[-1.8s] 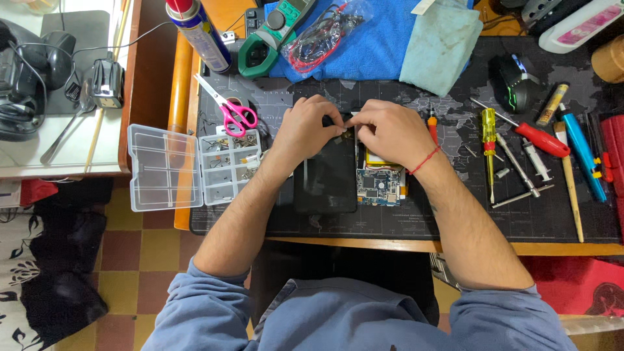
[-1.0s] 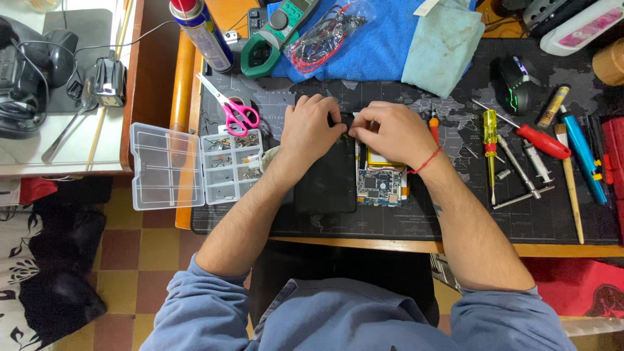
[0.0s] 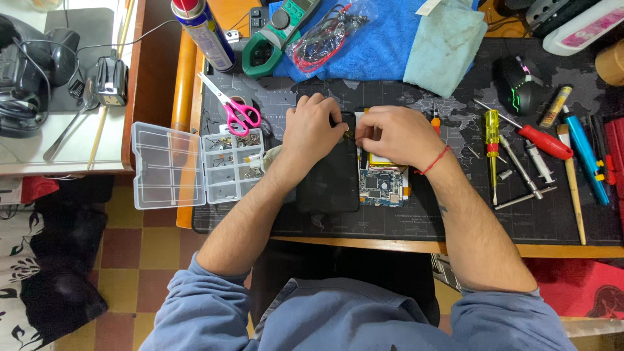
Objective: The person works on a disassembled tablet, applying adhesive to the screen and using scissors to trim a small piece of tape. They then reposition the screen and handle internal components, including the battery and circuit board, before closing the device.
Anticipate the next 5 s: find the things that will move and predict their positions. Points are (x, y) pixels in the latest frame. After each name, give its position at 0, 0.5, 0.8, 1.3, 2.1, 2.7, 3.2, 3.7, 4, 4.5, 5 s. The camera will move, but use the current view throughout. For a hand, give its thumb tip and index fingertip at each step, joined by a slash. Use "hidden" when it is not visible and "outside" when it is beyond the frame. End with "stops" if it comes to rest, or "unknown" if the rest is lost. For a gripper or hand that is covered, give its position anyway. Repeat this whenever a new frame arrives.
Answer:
left hand: (342, 127)/(335, 124) (342, 127)/(334, 124) (342, 127)/(336, 122) (343, 126)/(335, 122) (346, 131)/(339, 124) (344, 130)/(338, 123) (344, 130)/(338, 123) (336, 115)/(333, 110) (329, 114)/(325, 107) (329, 121)/(325, 114) (334, 119)/(325, 116)
right hand: (362, 142)/(364, 141) (359, 134)/(360, 137) (351, 138)/(360, 141) (357, 136)/(364, 138) (355, 135)/(364, 130) (358, 131)/(363, 128) (356, 130)/(361, 132) (360, 141)/(365, 148) (359, 141)/(356, 144) stops

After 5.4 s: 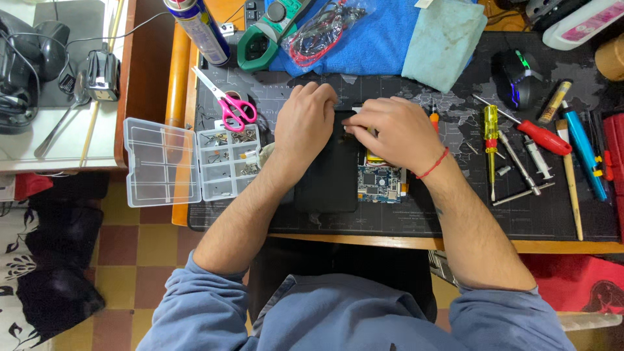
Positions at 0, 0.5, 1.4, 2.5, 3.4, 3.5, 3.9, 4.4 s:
pink-handled scissors: (224, 100) (224, 100) (224, 100) (229, 101) (306, 173) (316, 178) (358, 150) (414, 102)
roll of black electrical tape: (235, 100) (235, 100) (235, 100) hidden (303, 180) (309, 180) (327, 160) (379, 112)
left hand: (333, 106)/(332, 106) (314, 138)/(314, 135) (247, 169)/(242, 154) (244, 166)/(239, 155) (308, 202)/(280, 166) (311, 199)/(288, 167) (330, 187)/(310, 147) (385, 120)/(394, 94)
right hand: (353, 127)/(351, 129) (341, 129)/(337, 132) (233, 109)/(228, 104) (228, 109)/(237, 95) (305, 179)/(294, 173) (312, 180)/(304, 178) (355, 151)/(352, 158) (388, 126)/(397, 100)

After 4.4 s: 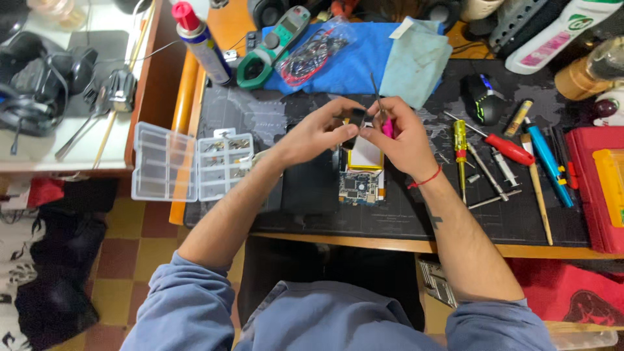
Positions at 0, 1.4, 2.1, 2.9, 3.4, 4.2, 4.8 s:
pink-handled scissors: (382, 112) (374, 126) (381, 126) (376, 131) (375, 132) (377, 128) (380, 122)
roll of black electrical tape: (357, 124) (365, 144) (358, 138) (354, 144) (353, 147) (353, 140) (359, 140)
left hand: (355, 126)/(364, 105) (361, 138)/(365, 118) (355, 143)/(352, 125) (357, 149)/(351, 136) (356, 152)/(341, 141) (356, 144)/(342, 135) (342, 124)/(350, 122)
right hand: (361, 133)/(368, 111) (368, 128)/(372, 133) (372, 117)/(367, 127) (363, 142)/(361, 135) (361, 146)/(357, 135) (361, 136)/(356, 127) (366, 124)/(361, 121)

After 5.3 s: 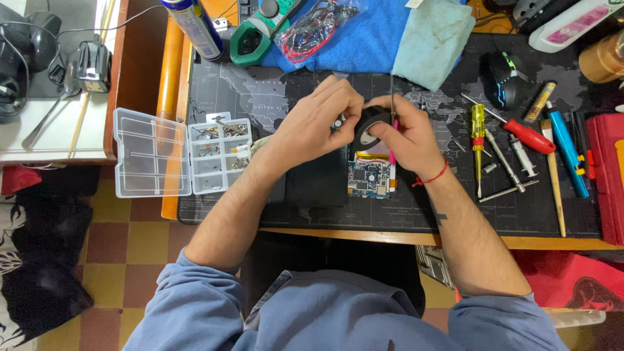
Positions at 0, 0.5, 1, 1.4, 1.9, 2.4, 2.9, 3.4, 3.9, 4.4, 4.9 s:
pink-handled scissors: (393, 117) (382, 124) (384, 129) (388, 122) (389, 123) (389, 122) (391, 120) (403, 115) (397, 112) (405, 113) (408, 113)
roll of black electrical tape: (371, 129) (368, 129) (366, 130) (371, 119) (368, 122) (371, 123) (372, 121) (360, 119) stops
left hand: (357, 114)/(354, 119) (354, 111)/(355, 119) (350, 105)/(354, 105) (368, 125)/(358, 87) (379, 129)/(367, 89) (377, 132)/(379, 93) (381, 149)/(377, 98) (374, 142)/(370, 97) (379, 144)/(366, 95) (384, 139)/(374, 100) (380, 133)/(387, 99)
right hand: (365, 127)/(365, 103) (373, 115)/(358, 117) (368, 118)/(357, 116) (381, 110)/(364, 109) (369, 114)/(362, 102) (386, 108)/(366, 108) (387, 108)/(369, 109) (379, 103)/(380, 94) (381, 104)/(383, 106) (390, 99)/(387, 104) (390, 99)/(390, 99)

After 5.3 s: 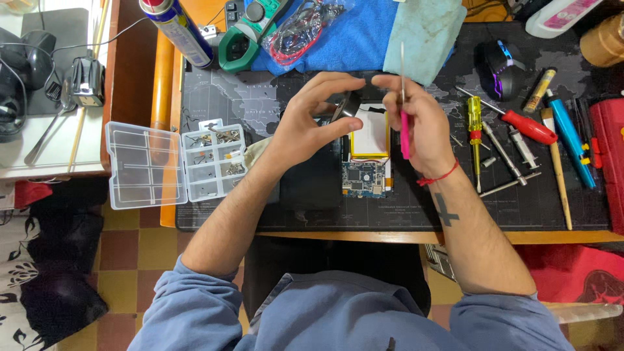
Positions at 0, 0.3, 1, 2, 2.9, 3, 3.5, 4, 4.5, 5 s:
pink-handled scissors: (404, 107) (372, 103) (350, 111) (401, 106) (394, 116) (394, 116) (395, 118) (396, 120) (402, 94) (374, 86)
roll of black electrical tape: (347, 106) (339, 101) (323, 95) (329, 93) (336, 107) (336, 108) (337, 114) (336, 114) (332, 105) (325, 100)
left hand: (361, 124)/(361, 82) (359, 115)/(354, 78) (340, 97)/(349, 93) (343, 111)/(344, 68) (350, 126)/(353, 88) (350, 126)/(354, 91) (353, 133)/(359, 95) (352, 137)/(358, 94) (350, 127)/(345, 68) (345, 120)/(336, 66)
right hand: (400, 104)/(376, 78) (367, 111)/(371, 89) (382, 106)/(363, 113) (409, 138)/(395, 103) (415, 133)/(397, 113) (416, 132)/(397, 113) (416, 137)/(398, 117) (417, 133)/(400, 119) (416, 111)/(406, 94) (387, 92)/(390, 86)

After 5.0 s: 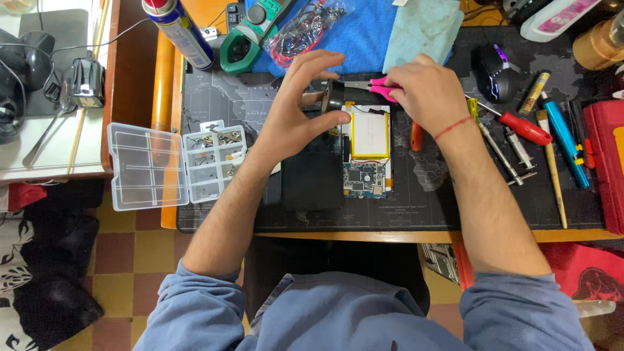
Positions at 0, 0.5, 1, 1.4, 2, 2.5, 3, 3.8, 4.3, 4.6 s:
roll of black electrical tape: (333, 98) (338, 103) (343, 112) (302, 90) (269, 99) (249, 104) stops
small piece of black tape: hidden (350, 73) (361, 94) (357, 86) (333, 111) (339, 113) (334, 110) stops
left hand: (350, 118)/(342, 65) (355, 121)/(341, 53) (361, 136)/(352, 61) (330, 109)/(319, 64) (274, 121)/(265, 92) (329, 111)/(330, 106) (326, 113)/(325, 111) (327, 113)/(325, 116) (315, 104)/(318, 112) (317, 137)/(318, 138)
right hand: (388, 92)/(391, 86) (392, 82)/(380, 82) (366, 92)/(369, 96) (361, 87)/(367, 92) (340, 111)/(345, 114) (347, 109)/(349, 114) (346, 109)/(349, 113) (342, 114)/(341, 109) (336, 111)/(340, 116) (342, 110)/(340, 110)

